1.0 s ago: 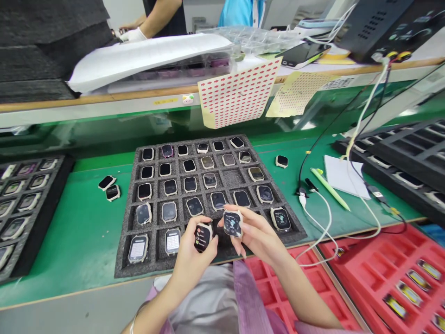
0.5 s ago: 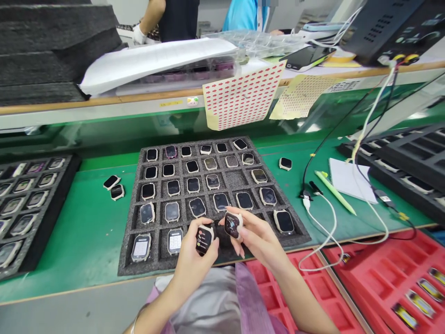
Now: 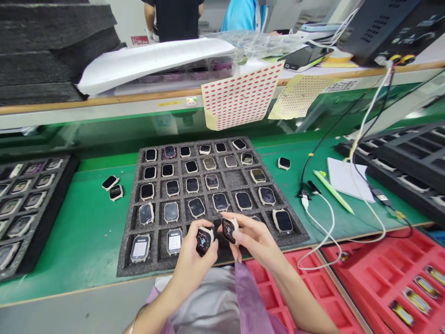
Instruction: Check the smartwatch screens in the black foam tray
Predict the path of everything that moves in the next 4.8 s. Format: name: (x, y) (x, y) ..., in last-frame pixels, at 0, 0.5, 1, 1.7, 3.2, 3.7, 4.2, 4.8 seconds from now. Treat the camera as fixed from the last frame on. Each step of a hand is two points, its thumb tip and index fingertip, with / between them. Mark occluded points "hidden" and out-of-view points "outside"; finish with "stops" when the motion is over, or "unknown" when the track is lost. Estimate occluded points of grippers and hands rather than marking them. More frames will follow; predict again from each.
silver smartwatch: (204, 241) (205, 243) (204, 244) (202, 239) (204, 236) (196, 232) (199, 232) (195, 237)
silver smartwatch: (229, 229) (229, 230) (229, 231) (230, 231) (235, 230) (228, 229) (225, 238) (225, 238)
left hand: (212, 240)/(211, 226) (214, 243)/(214, 230) (215, 245)/(215, 230) (212, 240)/(210, 223) (203, 235)/(205, 215) (198, 230)/(198, 211) (202, 238)/(199, 212) (205, 247)/(200, 224)
right hand: (233, 234)/(223, 213) (232, 234)/(221, 215) (232, 235)/(220, 215) (232, 235)/(222, 215) (232, 234)/(226, 209) (230, 241)/(220, 212) (281, 204)/(279, 203) (278, 211)/(277, 212)

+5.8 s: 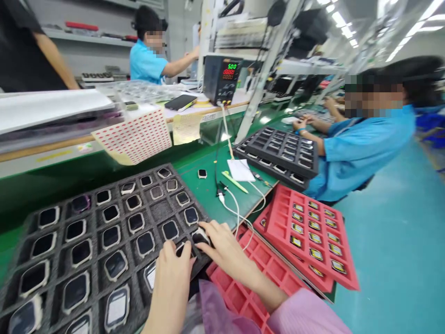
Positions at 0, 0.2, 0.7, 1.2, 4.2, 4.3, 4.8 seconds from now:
silver smartwatch: (181, 250) (189, 266) (179, 251) (182, 248) (161, 247) (164, 247) (178, 249)
silver smartwatch: (201, 238) (213, 233) (198, 224) (203, 224) (195, 223) (197, 226) (204, 230)
left hand: (186, 254)/(189, 241) (194, 260)/(189, 248) (183, 239)/(182, 233) (196, 242)/(190, 230) (182, 243)/(175, 223) (180, 245)/(175, 225) (188, 248)/(182, 230)
right hand: (199, 244)/(198, 227) (209, 234)/(208, 232) (205, 219)/(194, 208) (209, 219)/(198, 213) (194, 219)/(190, 206) (201, 226)/(195, 208) (207, 229)/(199, 213)

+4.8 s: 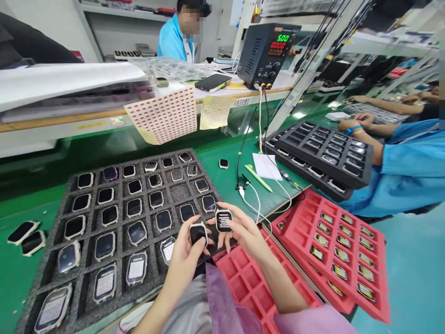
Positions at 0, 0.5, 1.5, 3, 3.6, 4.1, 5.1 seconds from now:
silver smartwatch: (224, 221) (226, 222) (213, 231) (213, 231) (213, 231) (213, 231) hidden
silver smartwatch: (209, 203) (209, 203) (218, 203) (221, 223) (217, 223) stops
right hand: (228, 221)/(219, 203) (221, 235)/(220, 205) (211, 202)/(212, 201) (223, 223)/(212, 208) (218, 224)/(208, 210) (215, 227)/(207, 210) (220, 224)/(208, 209)

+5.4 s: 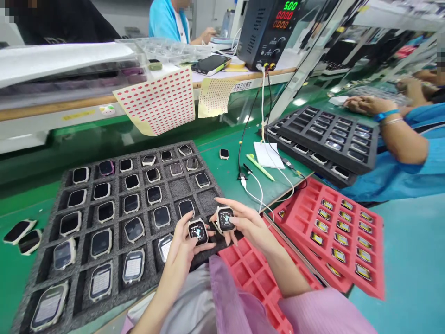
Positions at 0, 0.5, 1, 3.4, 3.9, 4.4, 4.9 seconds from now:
silver smartwatch: (197, 232) (199, 233) (199, 236) hidden (200, 241) (201, 230) (203, 232)
left hand: (195, 233)/(193, 212) (198, 234)/(199, 216) (203, 231)/(202, 218) unknown

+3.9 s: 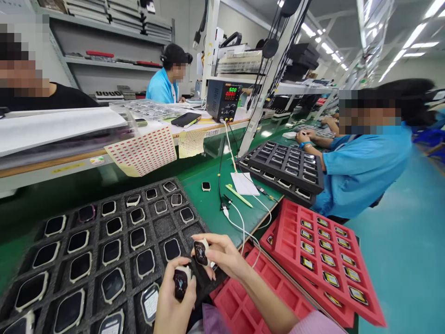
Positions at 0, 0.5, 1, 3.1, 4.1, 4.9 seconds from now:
silver smartwatch: (181, 282) (182, 269) (184, 271) (169, 270) (177, 279) (175, 277)
silver smartwatch: (201, 252) (206, 244) (207, 250) hidden (188, 231) (188, 231)
silver smartwatch: (172, 250) (172, 250) (172, 250) (188, 234) (191, 251) (192, 250)
left hand: (196, 268)/(187, 259) (181, 268)/(181, 249) (184, 272)/(182, 249) (179, 264)/(172, 252) (184, 276)/(181, 251) (184, 274)/(181, 253)
right hand: (206, 252)/(192, 236) (209, 244)/(198, 228) (207, 248)/(198, 228) (191, 233)/(183, 217) (198, 249)/(183, 234) (198, 248)/(183, 233)

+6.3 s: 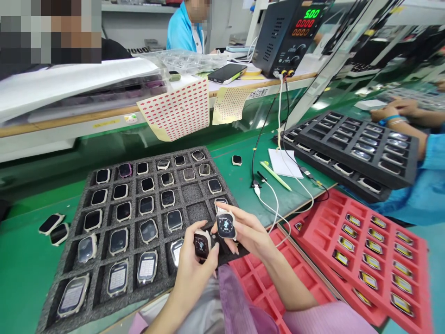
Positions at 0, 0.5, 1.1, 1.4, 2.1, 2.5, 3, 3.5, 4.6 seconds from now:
silver smartwatch: (202, 244) (206, 240) (205, 242) (202, 248) (204, 251) (204, 251) (205, 252) (205, 258) (210, 243)
silver smartwatch: (225, 225) (233, 224) (231, 223) (227, 226) (223, 230) (224, 229) (224, 230) (228, 234) (235, 227)
left hand: (216, 242)/(205, 222) (205, 242)/(207, 224) (213, 245)/(207, 227) (215, 246)/(208, 234) (214, 253)/(213, 241) (213, 253)/(213, 241) (217, 251)/(213, 243) (221, 253)/(210, 246) (210, 245)/(210, 226)
right hand: (232, 221)/(216, 204) (236, 227)/(228, 201) (235, 224)/(229, 199) (232, 228)/(222, 209) (228, 233)/(217, 217) (228, 231)/(218, 215) (229, 233)/(217, 215) (234, 240)/(219, 221) (236, 229)/(225, 204)

